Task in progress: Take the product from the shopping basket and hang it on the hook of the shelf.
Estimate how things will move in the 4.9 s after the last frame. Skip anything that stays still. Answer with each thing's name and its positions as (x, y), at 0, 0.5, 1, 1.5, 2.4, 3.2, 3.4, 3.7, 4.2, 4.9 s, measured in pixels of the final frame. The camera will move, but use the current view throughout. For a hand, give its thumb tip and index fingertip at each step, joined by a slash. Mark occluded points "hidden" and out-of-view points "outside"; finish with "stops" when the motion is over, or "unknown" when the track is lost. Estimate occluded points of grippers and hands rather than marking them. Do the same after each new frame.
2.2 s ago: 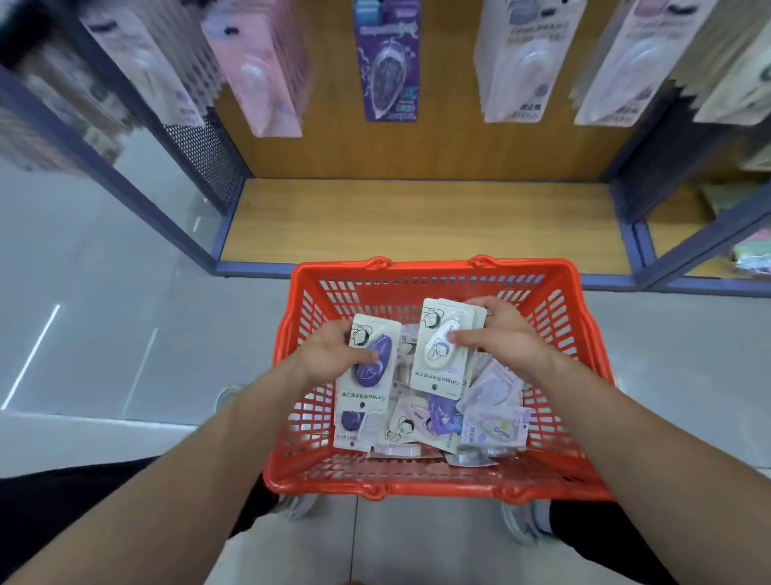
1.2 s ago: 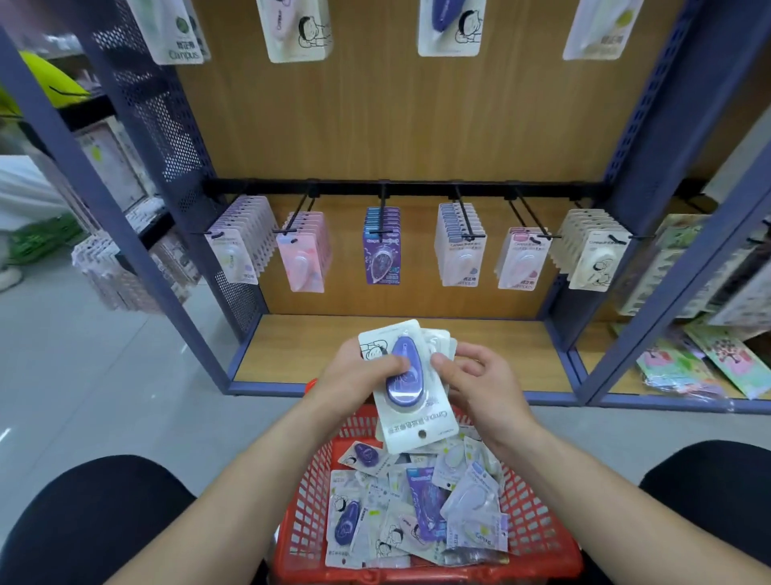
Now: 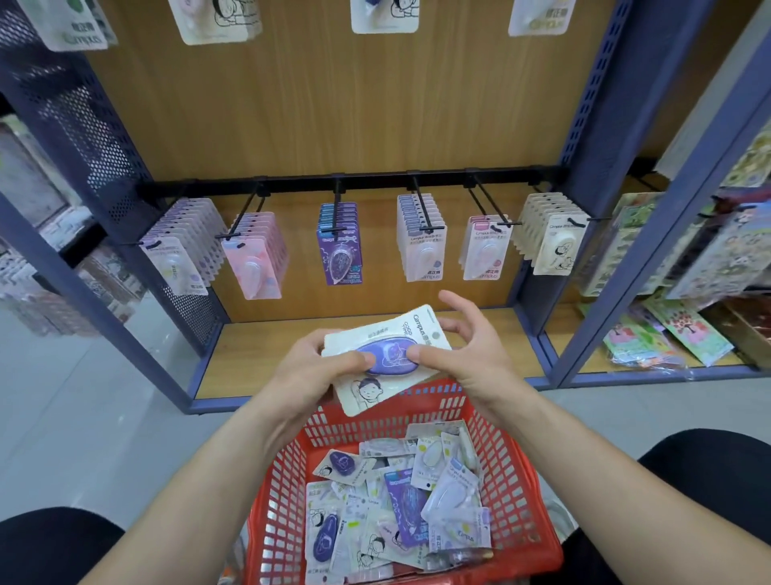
purple correction tape on white card: (388, 358) (397, 327) (397, 263) (347, 147) (382, 59) outside outside outside outside hidden
white correction tape on cartoon card: hidden hidden (360, 232) (280, 135) (313, 75) (292, 12) (291, 6) (331, 32) (488, 214) (576, 260)
white correction tape on cartoon card: hidden hidden hidden hidden (281, 73) (258, 19) (258, 11) (289, 40) (407, 220) (508, 284)
left hand: (380, 369)/(363, 347) (409, 350)/(388, 325) (392, 263)/(378, 254) (331, 149)/(309, 138) (306, 65)/(300, 59) (274, 3)/outside outside (312, 32)/(280, 17) (413, 212)/(407, 196) (522, 289)/(515, 275)
right hand: (402, 356)/(434, 293) (419, 292)/(419, 291) (416, 273)/(419, 273) (356, 144)/(348, 161) (391, 51)/(388, 71) outside outside (372, 17)/(384, 29) (496, 213)/(496, 201) (587, 256)/(580, 247)

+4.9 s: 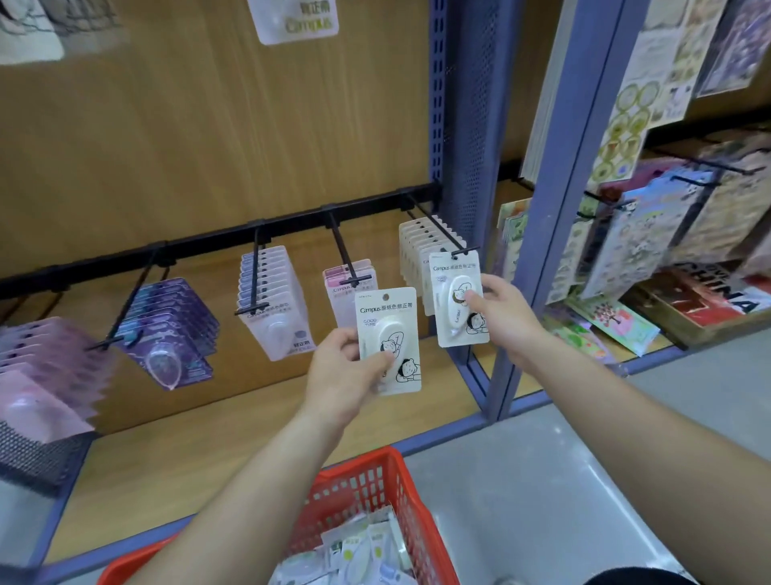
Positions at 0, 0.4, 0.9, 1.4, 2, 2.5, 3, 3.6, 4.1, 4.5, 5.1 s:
white correction tape on cartoon card: (389, 341) (438, 307) (440, 289) (457, 287) stops
left hand: (389, 361)/(378, 343) (437, 315)/(428, 297) (444, 295)/(428, 282) (326, 504)/(317, 484) outside outside outside outside outside outside outside
right hand: (469, 292)/(461, 281) (476, 294)/(487, 284) (476, 351)/(482, 338) (365, 456)/(373, 424) outside/(378, 557) outside/(349, 580) outside (326, 572)/(326, 557) outside outside outside

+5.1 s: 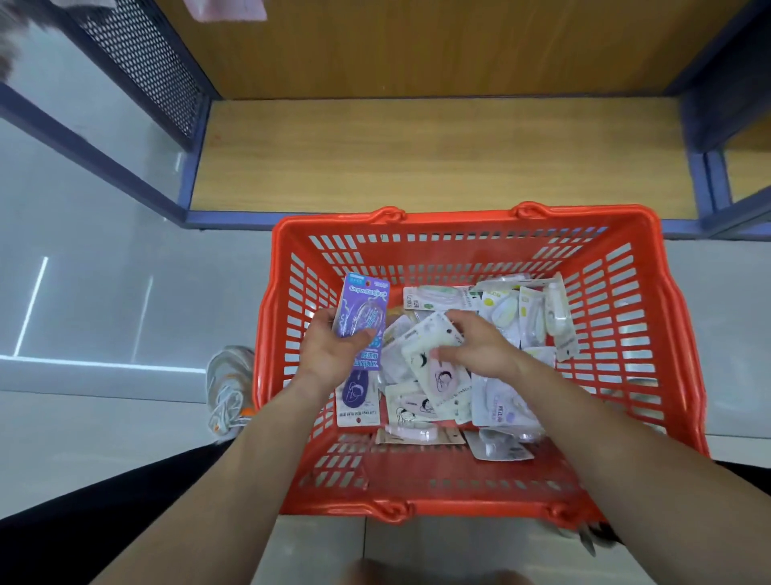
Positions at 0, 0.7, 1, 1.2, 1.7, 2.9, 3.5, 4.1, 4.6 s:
correction tape on purple card: (361, 321) (416, 329) (418, 305) (434, 319) (417, 313) (344, 290) (312, 278) (453, 82) hidden
purple correction tape on white card: hidden (398, 305) (402, 284) (417, 295) (408, 290) hidden hidden hidden hidden
pink correction tape on cartoon card: (436, 359) (471, 353) (471, 353) (471, 353) (471, 353) (454, 332) hidden hidden hidden
green correction tape pack: hidden (482, 305) (472, 302) (464, 300) (454, 315) (376, 314) (403, 346) (544, 257) hidden
left hand: (371, 326)/(350, 317) (427, 338)/(407, 323) (431, 321)/(410, 300) (450, 337)/(429, 313) (443, 328)/(420, 305) (382, 318)/(357, 289) (417, 337)/(355, 237) (531, 203)/(484, 106) unknown
right hand: (427, 353)/(432, 333) (500, 291)/(497, 297) (483, 280)/(491, 283) (456, 289)/(471, 278) (450, 299)/(471, 299) (456, 338)/(471, 329) (530, 361)/(513, 252) (676, 271)/(723, 159) outside

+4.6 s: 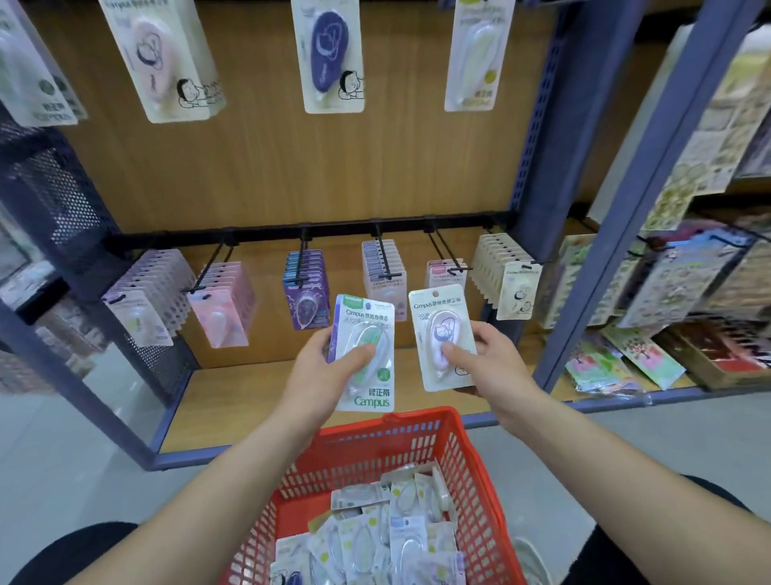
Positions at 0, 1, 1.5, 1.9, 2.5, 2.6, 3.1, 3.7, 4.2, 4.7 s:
correction tape on purple card: (335, 338) (131, 249) outside outside outside outside outside outside (243, 338) (303, 321)
purple correction tape on white card: hidden hidden hidden hidden hidden hidden hidden outside (153, 328) (206, 324)
pink correction tape on cartoon card: (442, 338) (258, 246) (140, 42) (154, 50) stops
green correction tape pack: (364, 355) (201, 267) (80, 227) (70, 236) (46, 227) (46, 209) outside outside stops
left hand: (371, 348)/(361, 331) (190, 258)/(178, 234) (54, 217)/(28, 187) (35, 224)/(19, 198) outside outside outside outside (157, 330)/(158, 321) (211, 328)/(209, 321)
right hand: (441, 342)/(446, 327) (278, 257)/(278, 254) (146, 46)/(159, 53) (160, 71)/(207, 74) (20, 225)/(51, 224) (22, 207)/(53, 209) outside (19, 198)/(26, 205) (256, 330)/(258, 330) (310, 312)/(315, 312)

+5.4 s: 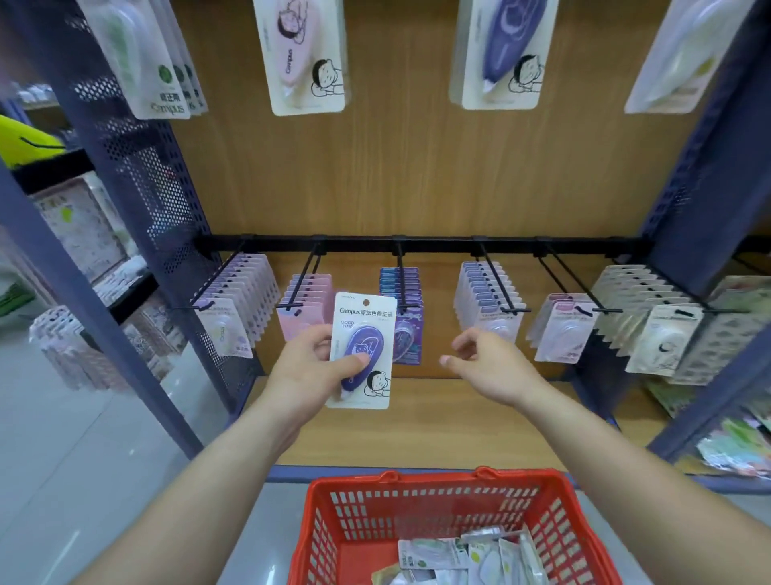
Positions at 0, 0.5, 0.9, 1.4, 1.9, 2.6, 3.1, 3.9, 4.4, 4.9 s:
purple correction tape on white card: (361, 351) (432, 281) (533, 10) outside outside (514, 18) hidden hidden hidden hidden
pale blue correction tape pack: hidden hidden hidden hidden hidden hidden outside outside outside (450, 579)
left hand: (366, 360)/(357, 339) (436, 288)/(416, 267) (540, 0)/outside outside outside (480, 297)/(458, 263) outside/(413, 552) outside outside/(401, 581) (413, 583)/(408, 564)
right hand: (439, 357)/(453, 348) (561, 283)/(563, 277) (632, 249)/(627, 238) (613, 260)/(607, 246) (615, 259)/(617, 251) (582, 312)/(581, 297) (506, 551)/(511, 527) outside outside/(482, 567) (459, 565)/(453, 549)

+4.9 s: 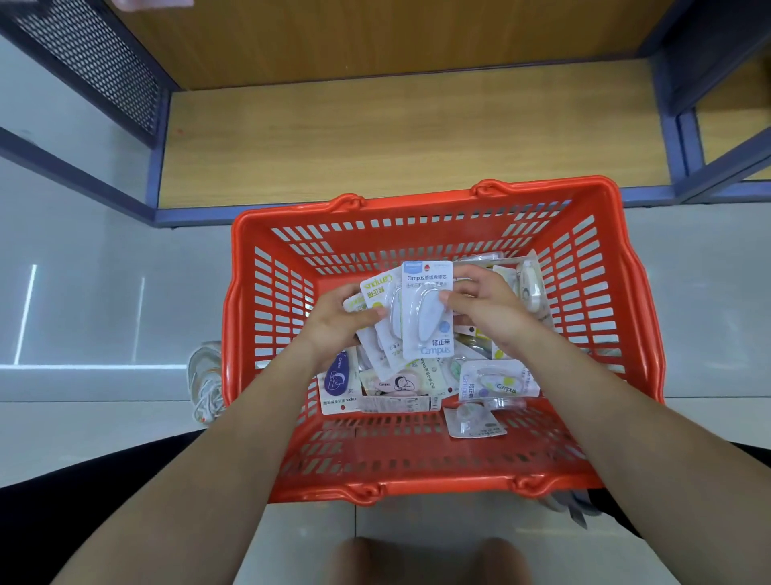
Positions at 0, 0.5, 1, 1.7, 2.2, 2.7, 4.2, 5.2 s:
pale blue correction tape pack: (428, 309) (432, 309) (436, 309) (468, 306) (578, 297) hidden hidden hidden
yellow correction tape pack: (388, 314) (382, 292) (388, 297) (399, 289) (403, 305) (401, 210) outside hidden
yellow correction tape pack: (369, 338) (386, 335) (386, 327) (396, 326) hidden hidden hidden hidden
left hand: (386, 313)/(382, 296) (378, 302)/(366, 281) (394, 285)/(380, 281) (408, 297)/(393, 285) (417, 324)/(415, 264) (450, 221)/(439, 159) (415, 32)/outside unknown
right hand: (441, 294)/(436, 279) (448, 296)/(451, 292) (450, 292)/(447, 283) (483, 278)/(488, 271) (550, 203)/(551, 172) (662, 165)/(633, 180) outside/(480, 0) unknown

